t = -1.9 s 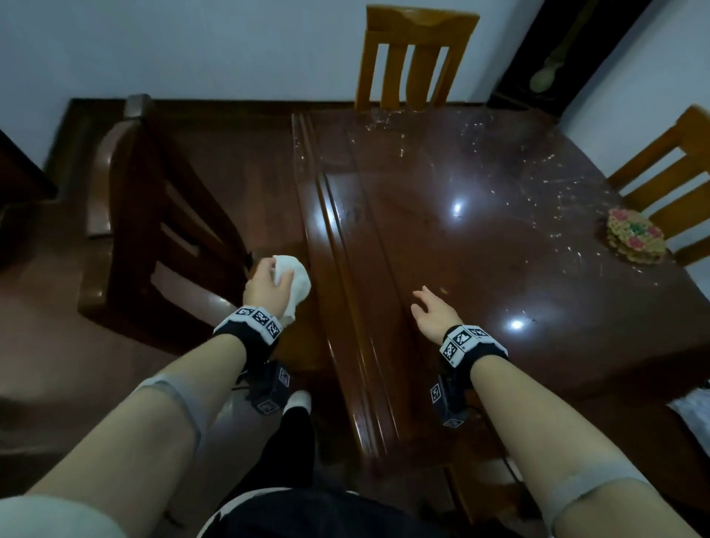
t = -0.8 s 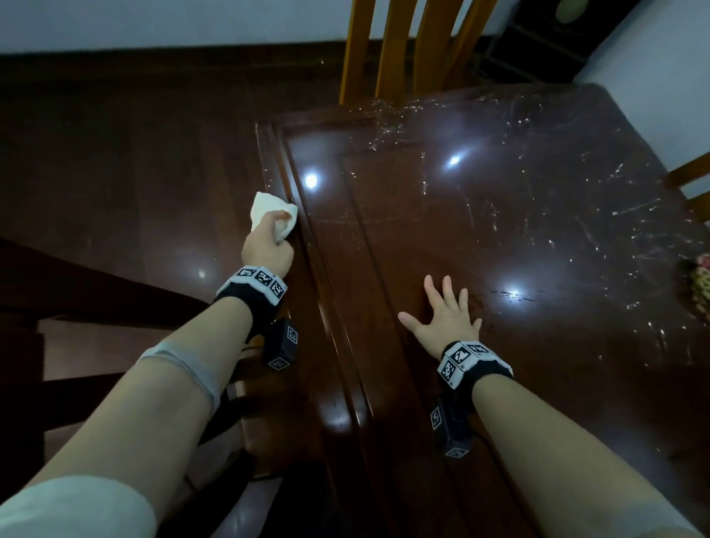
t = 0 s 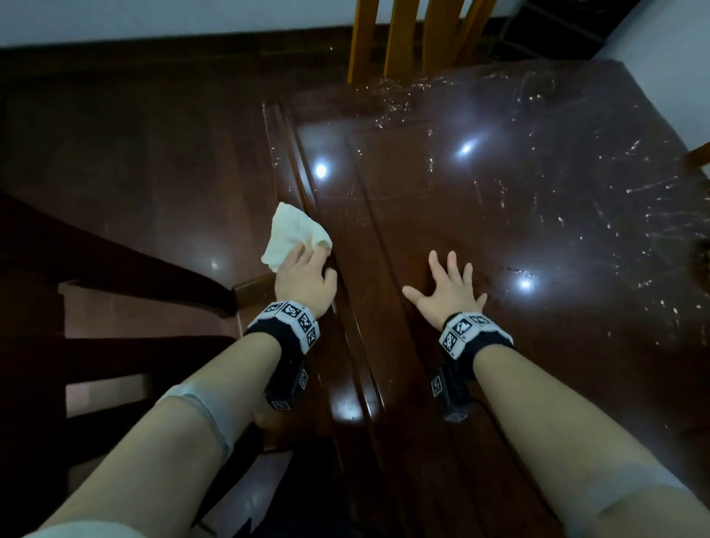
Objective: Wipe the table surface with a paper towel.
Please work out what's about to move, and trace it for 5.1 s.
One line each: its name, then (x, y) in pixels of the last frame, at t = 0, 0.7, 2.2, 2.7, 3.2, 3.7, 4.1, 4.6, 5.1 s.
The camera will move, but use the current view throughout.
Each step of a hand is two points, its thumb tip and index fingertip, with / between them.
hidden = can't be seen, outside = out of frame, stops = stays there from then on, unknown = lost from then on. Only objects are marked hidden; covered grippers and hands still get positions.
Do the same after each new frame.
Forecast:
white paper towel: (293, 235) (337, 396) outside outside outside outside outside outside outside
left hand: (328, 265)/(324, 246) (376, 444)/(374, 401) outside outside outside outside outside outside outside
right hand: (406, 287)/(433, 252) (467, 405)/(474, 366) outside outside outside outside outside outside outside

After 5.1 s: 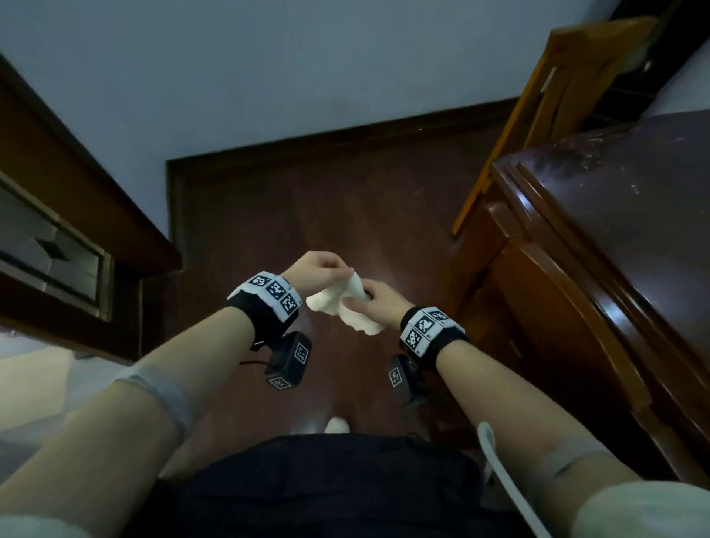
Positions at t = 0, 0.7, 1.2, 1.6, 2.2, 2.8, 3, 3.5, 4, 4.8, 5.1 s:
white paper towel: (345, 302) (402, 177) (520, 163) (613, 178) (634, 215) (630, 179) (596, 151) outside outside (701, 190) outside
left hand: (352, 269)/(349, 278) (389, 124)/(396, 116) (473, 137)/(478, 135) (531, 131)/(529, 135) (585, 131)/(579, 136) (592, 130)/(577, 144) (590, 139)/(568, 159) (615, 124)/(598, 128) (617, 129)/(594, 134) (625, 124)/(608, 126) unknown
right hand: (337, 299)/(342, 300) (411, 159)/(406, 173) (539, 156)/(523, 165) (638, 172)/(627, 183) (620, 202)/(639, 217) (615, 170)/(631, 175) (589, 146)/(594, 149) outside (700, 203)/outside outside/(709, 201) outside

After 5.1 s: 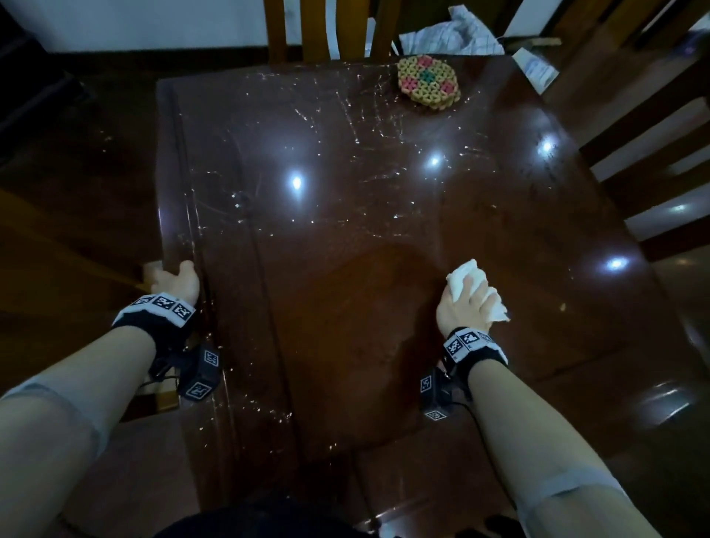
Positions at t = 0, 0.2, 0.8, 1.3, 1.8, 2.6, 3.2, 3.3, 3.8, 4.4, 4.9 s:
white paper towel: (474, 288) (457, 250) (247, 296) (475, 306) (454, 300) (275, 436) (496, 399) (494, 394) (382, 382) (248, 505) (491, 469)
right hand: (449, 288)/(468, 279) (435, 256)/(451, 242) (234, 319)/(232, 304) (484, 290)/(482, 292) (429, 313)/(443, 292) (263, 426)/(274, 407) (476, 396)/(497, 381) (467, 396)/(485, 378) (358, 406)/(358, 371) (233, 521)/(256, 497) (481, 473)/(492, 456)

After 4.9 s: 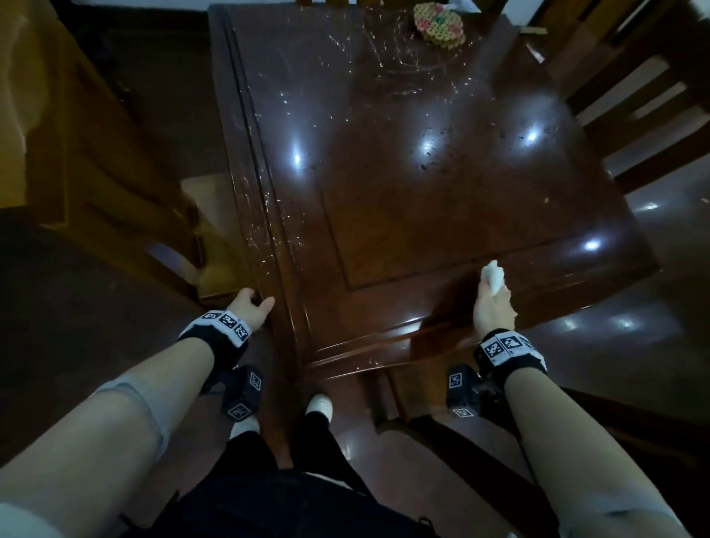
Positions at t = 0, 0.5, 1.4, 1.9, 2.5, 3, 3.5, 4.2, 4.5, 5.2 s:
white paper towel: (494, 278) (390, 276) (489, 305) (411, 335) (248, 414) (452, 334) (398, 352) (229, 407) (370, 281) (315, 152)
left hand: (272, 297)/(254, 293) (272, 297)/(254, 295) (265, 296)/(257, 317) (272, 310)/(263, 324) (200, 322)/(216, 339) (251, 298)/(246, 305) (254, 303)/(252, 313) (160, 324)/(176, 336) (181, 296)/(194, 311) (206, 217)/(217, 232)
right hand: (487, 273)/(493, 278) (362, 289)/(361, 269) (474, 303)/(485, 298) (393, 340)/(403, 321) (259, 395)/(257, 401) (440, 344)/(455, 333) (384, 360)/(392, 348) (249, 372)/(260, 392) (352, 304)/(371, 277) (297, 168)/(300, 160)

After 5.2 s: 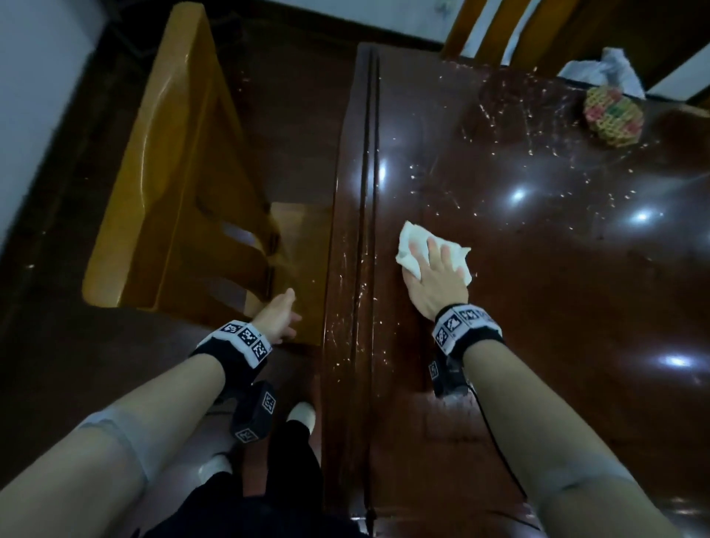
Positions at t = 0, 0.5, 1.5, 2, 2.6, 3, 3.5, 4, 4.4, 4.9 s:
white paper towel: (430, 251) (391, 205) (373, 473) outside (473, 371) (442, 302) (305, 485) (501, 446) (428, 419) (347, 460)
left hand: (291, 288)/(295, 298) (291, 298)/(301, 308) (279, 340)/(287, 351) (297, 369)/(300, 370) (313, 320)/(310, 323) (293, 318)/(290, 322) (284, 357)/(283, 356) (276, 348)/(276, 349) (279, 329)/(277, 330) (290, 323)/(293, 328)
right hand: (406, 266)/(409, 248) (366, 222)/(367, 199) (350, 486)/(370, 454) outside (435, 373)/(450, 346) (415, 312)/(417, 287) (304, 476)/(309, 502) (470, 439)/(494, 418) (391, 427)/(403, 389) (347, 430)/(346, 441)

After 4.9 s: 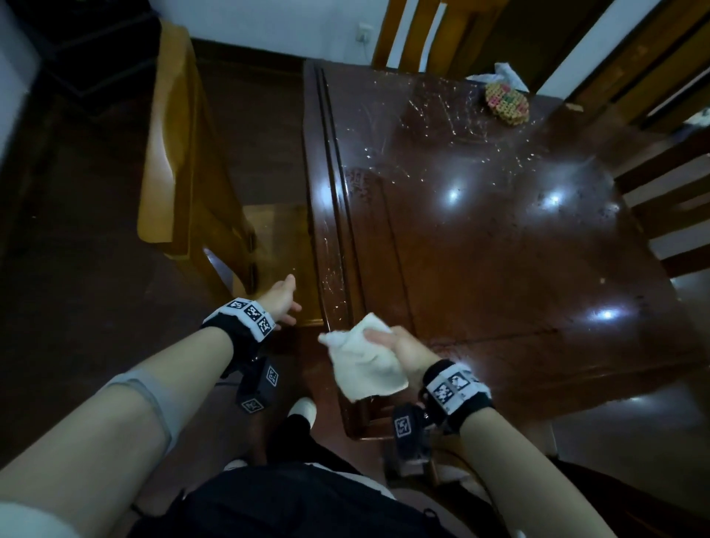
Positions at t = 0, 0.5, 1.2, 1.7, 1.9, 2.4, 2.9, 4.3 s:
white paper towel: (363, 358) (371, 205) (331, 165) (335, 205) (340, 235) (356, 344) (375, 492) (304, 165)
left hand: (293, 274)/(292, 286) (295, 262)/(296, 264) (291, 247)/(293, 248) (291, 246)/(296, 252) (292, 262)/(297, 266) (293, 323)/(296, 325) (310, 362)/(310, 357) (303, 171)/(300, 174)
right hand: (359, 331)/(358, 349) (349, 206)/(353, 203) (306, 179)/(308, 165) (317, 224)/(316, 201) (319, 254)/(320, 229) (330, 359)/(330, 336) (364, 492)/(375, 499) (421, 242)/(426, 230)

